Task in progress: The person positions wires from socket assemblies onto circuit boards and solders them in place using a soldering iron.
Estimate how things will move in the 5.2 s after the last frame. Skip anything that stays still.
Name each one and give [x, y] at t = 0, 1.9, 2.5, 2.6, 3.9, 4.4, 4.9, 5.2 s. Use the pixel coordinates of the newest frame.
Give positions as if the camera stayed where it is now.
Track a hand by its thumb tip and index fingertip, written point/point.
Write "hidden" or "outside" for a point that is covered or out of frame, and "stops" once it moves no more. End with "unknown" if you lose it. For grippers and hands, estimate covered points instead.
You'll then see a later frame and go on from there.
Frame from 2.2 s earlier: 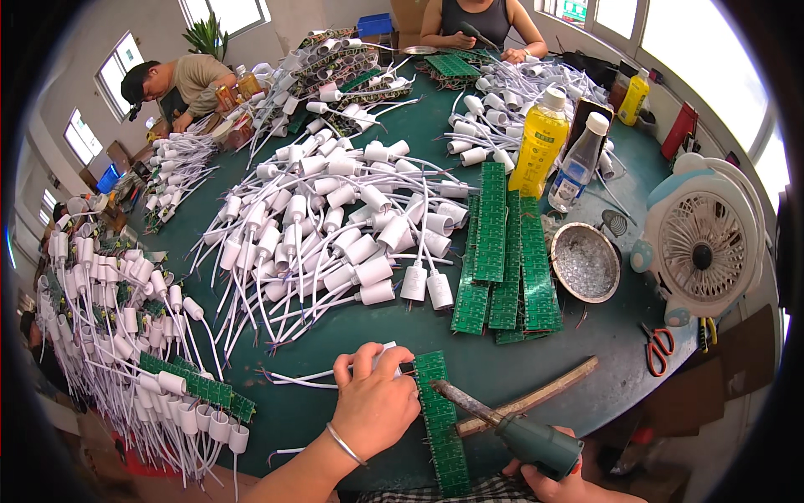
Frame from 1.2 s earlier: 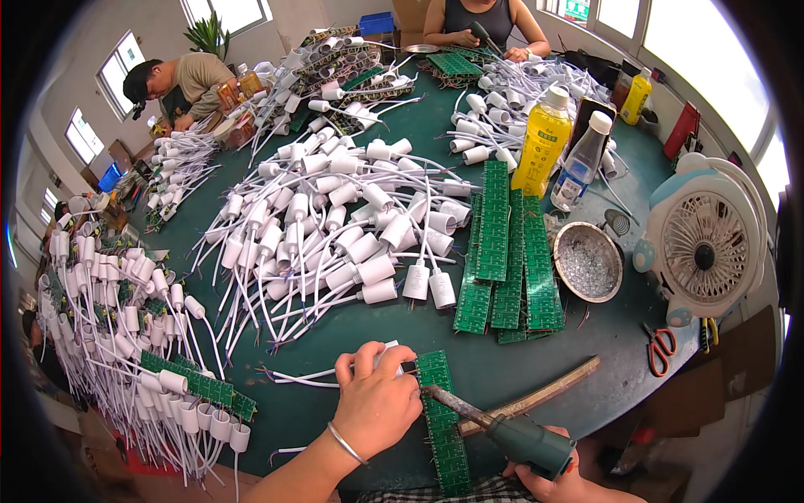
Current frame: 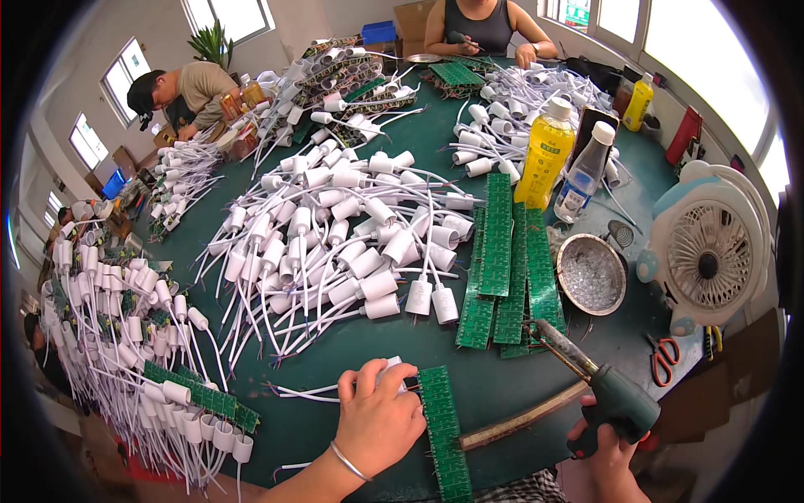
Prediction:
green soldering gun: [616, 396] [560, 424] [647, 355] [647, 356] [631, 356] stops
white wired lamp socket: [389, 367] [361, 391] stops
white wired lamp socket: [392, 384] hidden [372, 413] stops
white wired lamp socket: hidden [396, 391] [409, 403] stops
left hand: [413, 413]/[410, 413] [414, 396]/[411, 394] [386, 380]/[378, 376] [378, 383]/[368, 379] [457, 492]/[464, 473] [331, 277]/[301, 252] [263, 235]/[262, 226] [289, 347]/[291, 330]
right hand: [605, 426]/[608, 387] [551, 449]/[554, 419] [644, 376]/[636, 354] [640, 377]/[631, 354] [633, 375]/[612, 361] stops

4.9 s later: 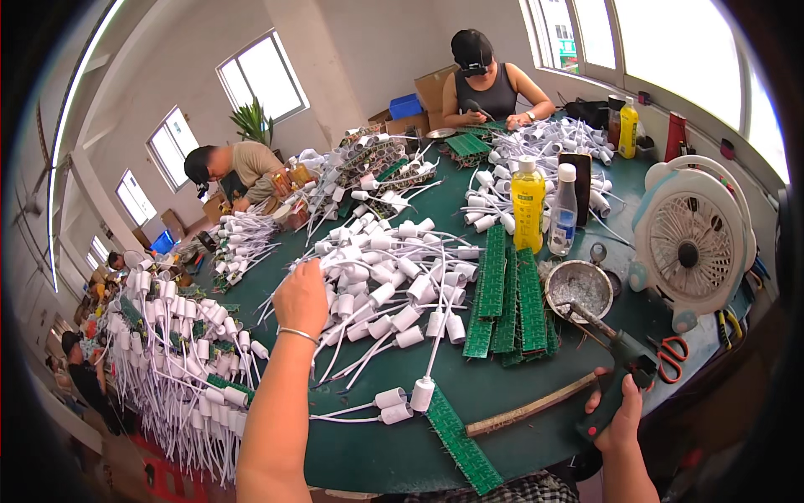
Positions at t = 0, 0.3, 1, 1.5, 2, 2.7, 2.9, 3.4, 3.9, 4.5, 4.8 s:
green soldering gun: [629, 357] [631, 356] [631, 358] [639, 368] [566, 444] [546, 471] [542, 471] [538, 472] [549, 471] [543, 468] [538, 469]
white wired lamp socket: hidden hidden [375, 329] [408, 441] [414, 433] stops
white wired lamp socket: hidden [379, 344] [414, 370] stops
left hand: [319, 281]/[318, 275] [336, 366]/[338, 353] [382, 348]/[377, 323] [428, 445]/[422, 436] [430, 439]/[431, 428] stops
right hand: [631, 371]/[615, 364] [631, 374]/[617, 366] [631, 373]/[617, 364] [637, 387]/[624, 375] [556, 467]/[542, 455] [537, 486]/[539, 466] [532, 486]/[537, 464] [530, 487]/[531, 470] [538, 486]/[539, 465] [535, 484]/[540, 458] [529, 486]/[531, 462]

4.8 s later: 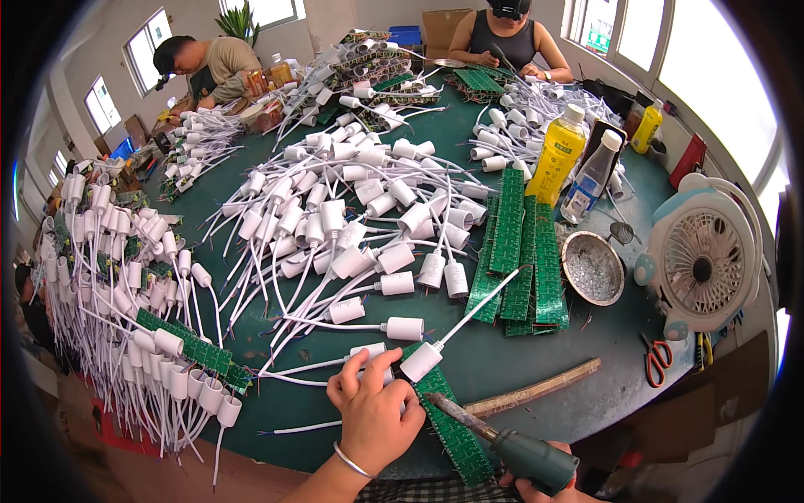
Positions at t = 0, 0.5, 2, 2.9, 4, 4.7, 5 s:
green soldering gun: [526, 456] [542, 455] [570, 435] [537, 464] [534, 462] [520, 467] [547, 458]
white wired lamp socket: [404, 328] [404, 328] [400, 436] [400, 420] stops
left hand: [409, 405]/[407, 406] [412, 402]/[405, 407] [414, 446]/[426, 437] [412, 422]/[408, 419] stops
right hand: [515, 474]/[520, 449] [519, 473]/[522, 453] [560, 464]/[552, 431] [523, 482]/[525, 460] [521, 479]/[535, 450] [511, 487]/[523, 458] [525, 476]/[537, 447]

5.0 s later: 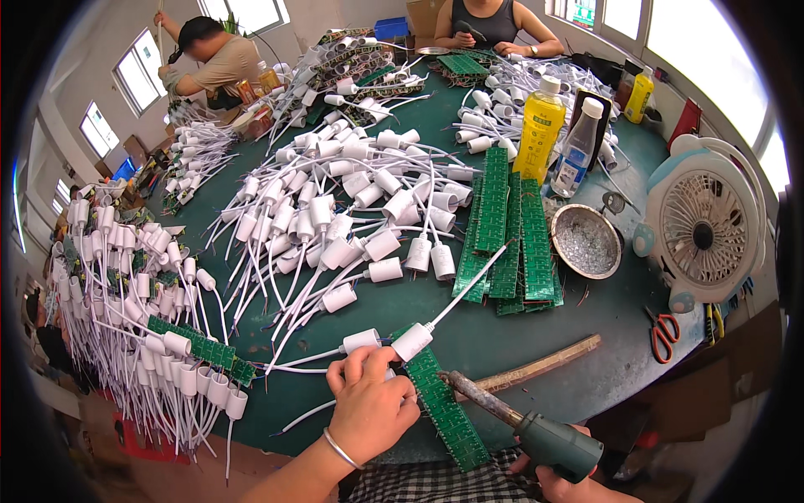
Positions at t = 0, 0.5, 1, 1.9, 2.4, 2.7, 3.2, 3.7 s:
green soldering gun: [549, 441] [555, 436] [557, 437] [555, 451] [539, 460] [538, 460] [556, 453] [544, 456]
white wired lamp socket: [338, 298] [338, 298] [339, 298] [402, 419] stops
left hand: [409, 404]/[406, 401] [412, 403]/[409, 401] [351, 304]/[338, 287] [414, 421]/[413, 417] stops
right hand: [527, 461]/[538, 430] [537, 457]/[533, 440] [537, 460]/[528, 448] [540, 467]/[544, 443] [528, 478]/[542, 442] [526, 480]/[540, 447] [535, 473]/[545, 444] [528, 475]/[542, 443]

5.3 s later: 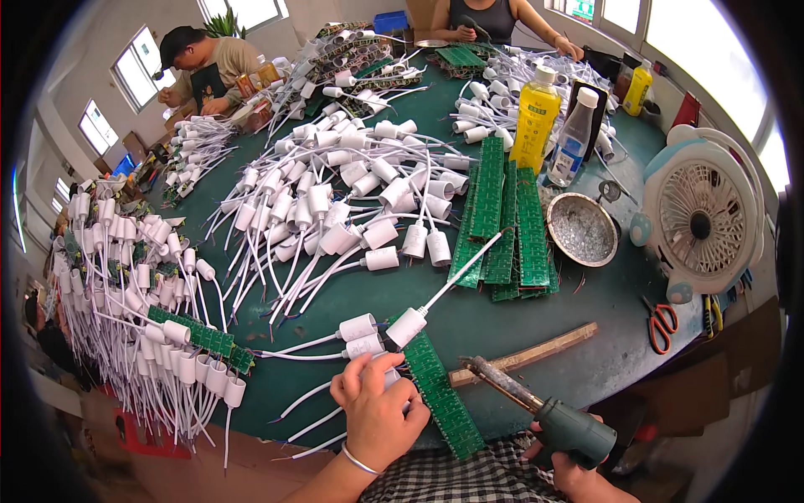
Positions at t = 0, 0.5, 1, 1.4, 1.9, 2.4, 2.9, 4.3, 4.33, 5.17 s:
green soldering gun: [568, 428] [740, 310] [722, 321] [704, 330] [649, 393] [576, 449] [562, 451] [541, 461] stops
white wired lamp socket: [397, 402] [383, 415] [389, 404] [405, 403] stops
white wired lamp socket: [379, 234] [379, 234] [379, 234] [374, 233] [432, 380] [395, 420] [402, 412] stops
left hand: [411, 402]/[408, 405] [408, 426]/[388, 400] [388, 387]/[404, 377] [386, 250]/[377, 228] [416, 391]/[441, 373] [412, 425]/[415, 417] [415, 420]/[419, 413] [419, 416]/[415, 418] stops
right hand: [558, 450]/[557, 413] [743, 336]/[759, 295] unknown

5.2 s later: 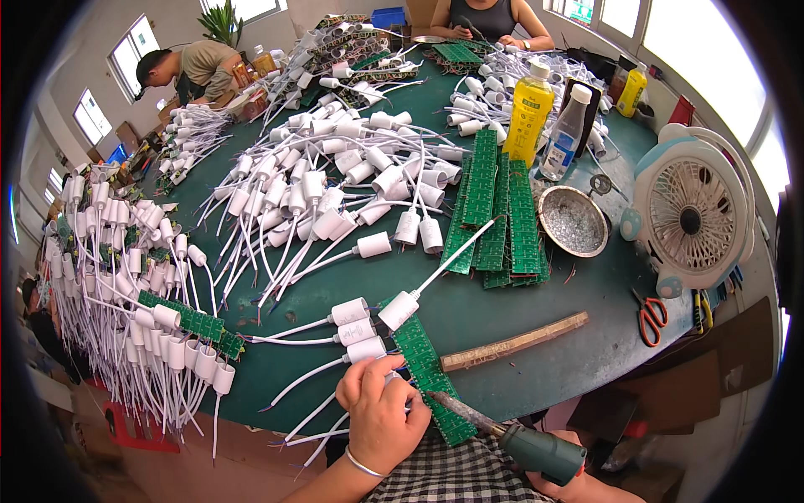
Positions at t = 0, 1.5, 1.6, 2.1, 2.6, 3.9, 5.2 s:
green soldering gun: [534, 450] [536, 446] [539, 447] [534, 448] [538, 448] [580, 390] [603, 363]
white wired lamp socket: [397, 402] [397, 402] [397, 402] [397, 403] [398, 403] [386, 410] [410, 369]
right hand: [520, 470]/[533, 438] [520, 466]/[531, 434] [522, 469]/[538, 435] [519, 472]/[534, 435] [521, 469]/[534, 437] [572, 415]/[562, 387] [590, 386]/[581, 365]

